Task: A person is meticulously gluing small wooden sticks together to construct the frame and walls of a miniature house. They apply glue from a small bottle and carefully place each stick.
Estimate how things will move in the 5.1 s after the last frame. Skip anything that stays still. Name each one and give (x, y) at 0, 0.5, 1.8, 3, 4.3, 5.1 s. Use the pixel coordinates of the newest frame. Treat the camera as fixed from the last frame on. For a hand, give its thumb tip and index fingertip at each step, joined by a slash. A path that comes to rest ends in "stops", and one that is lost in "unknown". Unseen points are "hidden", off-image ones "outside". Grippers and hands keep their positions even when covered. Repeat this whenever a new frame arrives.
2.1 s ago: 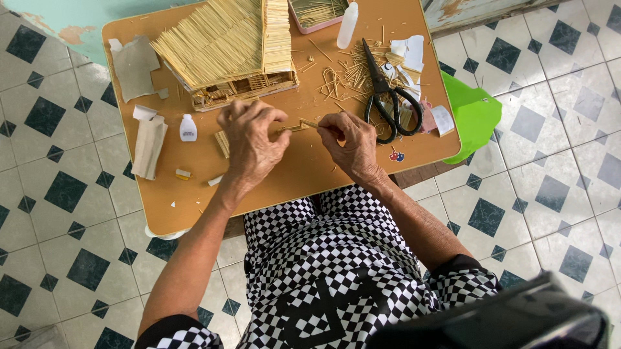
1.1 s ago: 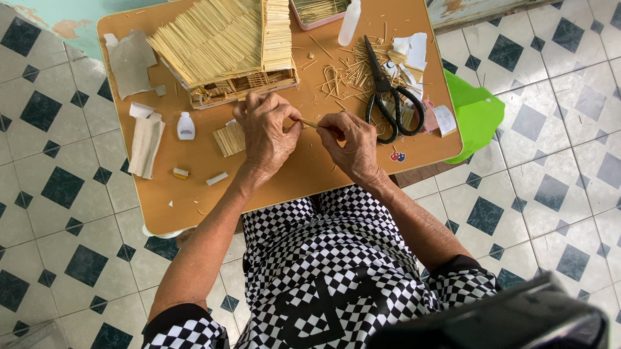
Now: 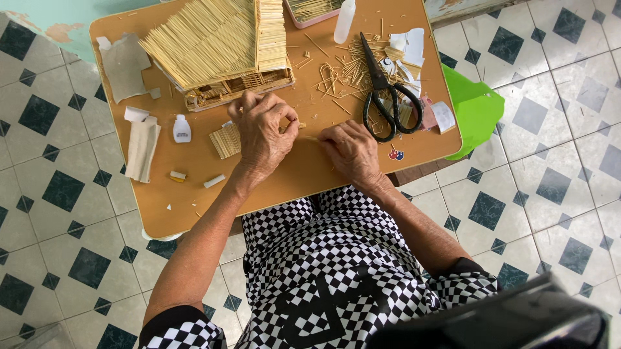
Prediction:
left hand: (293, 121)/(291, 123) (294, 122)/(291, 123) (294, 121)/(291, 124) (292, 128)/(289, 119) (253, 130)/(267, 125) (264, 138)/(270, 127)
right hand: (321, 141)/(322, 137) (312, 134)/(310, 134) (305, 128)/(308, 126) (307, 119)/(298, 117) (301, 117)/(295, 119) (303, 115)/(296, 117)

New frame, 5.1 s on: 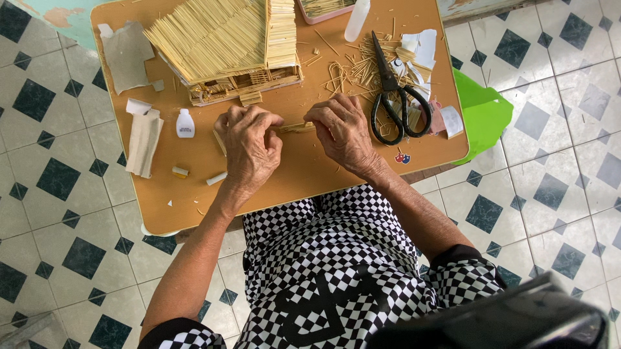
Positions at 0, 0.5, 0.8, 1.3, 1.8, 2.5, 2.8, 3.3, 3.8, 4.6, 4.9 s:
left hand: (272, 137)/(279, 126) (275, 139)/(279, 127) (278, 139)/(279, 127) (281, 138)/(281, 126) (287, 133)/(284, 125) (289, 136)/(283, 124) (291, 135)/(283, 126) (297, 127)/(293, 124) (300, 116)/(300, 124) (292, 119)/(299, 125) (291, 118)/(297, 125)
right hand: (314, 116)/(306, 118) (311, 116)/(306, 119) (310, 118)/(305, 120) (311, 118)/(305, 121) (310, 117)/(303, 120) (312, 117)/(303, 119) (311, 118)/(303, 119) (310, 118)/(304, 114) (312, 119)/(305, 108) (340, 112)/(336, 107) (345, 102)/(340, 98)

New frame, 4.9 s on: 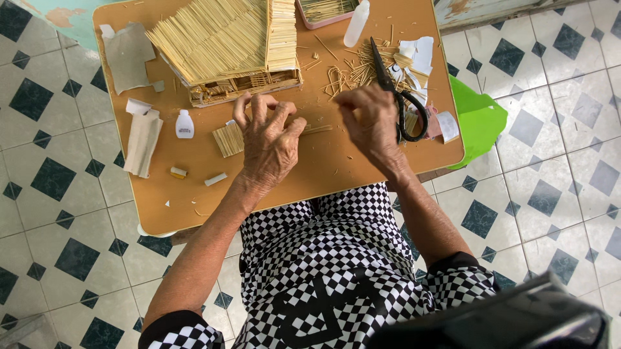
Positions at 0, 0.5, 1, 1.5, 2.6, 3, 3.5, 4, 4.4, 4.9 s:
small bundle of thin wooden sticks: hidden hidden (294, 128) (291, 128) (287, 118) (274, 102) (263, 93) stops
left hand: (290, 120)/(296, 127) (290, 116)/(299, 123) (264, 135)/(273, 124) (282, 135)/(277, 129) (278, 119)/(276, 118) (267, 108)/(264, 103) (255, 103)/(250, 95) (255, 99)/(251, 93) stops
right hand: (343, 106)/(339, 102) (303, 125)/(303, 119) (299, 126)/(301, 123) (296, 124)/(299, 121) (291, 117)/(294, 113) (275, 101)/(280, 95) (268, 94)/(270, 89) (266, 90)/(271, 86) (267, 91)/(271, 87) (266, 86)/(270, 82)

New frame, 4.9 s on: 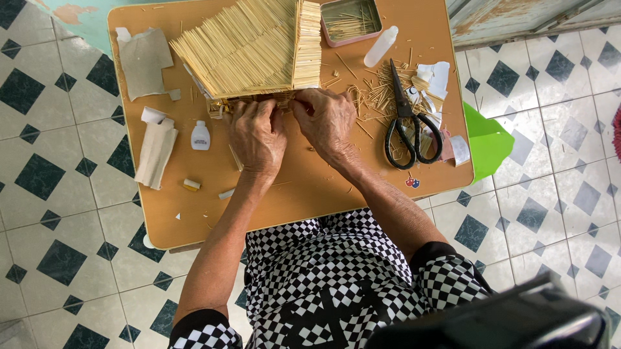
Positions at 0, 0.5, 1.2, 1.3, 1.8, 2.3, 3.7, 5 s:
small bundle of thin wooden sticks: (284, 106) (287, 105) (288, 104) (289, 104) (290, 108) (303, 108) (313, 122) (309, 105)
left hand: (279, 111)/(275, 105) (279, 112)/(275, 107) (269, 112)/(275, 105) (263, 113)/(271, 104) (276, 119)/(276, 109) (290, 133)/(287, 137) (311, 125)/(310, 126) (298, 114)/(293, 107)
right hand: (290, 102)/(295, 99) (295, 103)/(298, 100) (296, 100)/(300, 101) (297, 101)/(302, 102) (302, 101)/(306, 101) (318, 104)/(323, 103) (315, 116)/(321, 116) (326, 93)/(329, 89)

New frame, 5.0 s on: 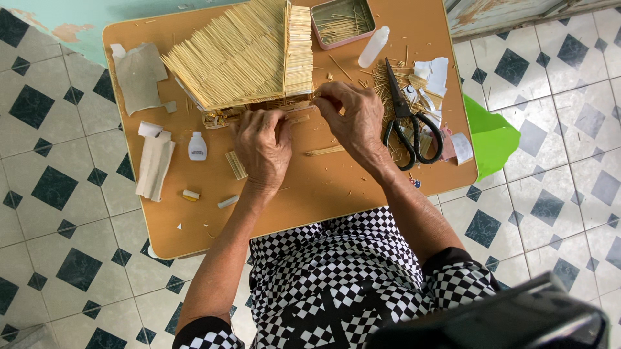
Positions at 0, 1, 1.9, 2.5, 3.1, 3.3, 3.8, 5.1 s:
right hand: (316, 100)/(319, 95) (308, 108)/(307, 105) (307, 109)/(307, 107) (306, 108)/(306, 105) (307, 107)/(309, 104) stops

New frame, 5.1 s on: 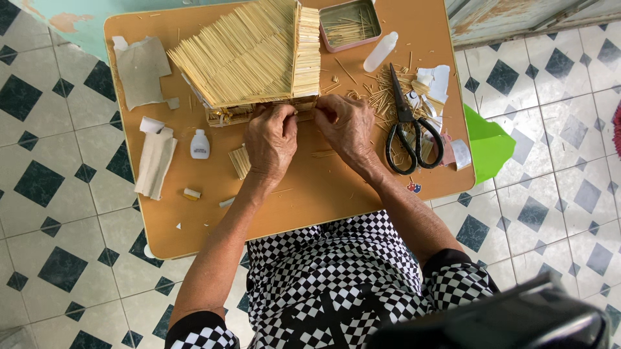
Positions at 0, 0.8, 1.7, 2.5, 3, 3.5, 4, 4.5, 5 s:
small bundle of thin wooden sticks: (305, 111) (308, 109) (309, 110) hidden hidden (307, 109) (315, 110) (335, 124) (378, 129)
left hand: (294, 117)/(293, 112) (298, 112)/(297, 109) (298, 111)/(296, 110) (299, 109)/(295, 110) (300, 112)/(297, 114) (303, 115)/(297, 112) (305, 114)/(304, 111) (319, 123)/(313, 123) (315, 128)/(313, 122)
right hand: (313, 111)/(318, 110) (315, 107)/(320, 103) (320, 110)/(321, 104) (335, 111)/(333, 109) (341, 119)/(343, 113) (312, 104)/(325, 100) (318, 109)/(325, 106) (346, 129)/(354, 122) (387, 118)/(375, 117)

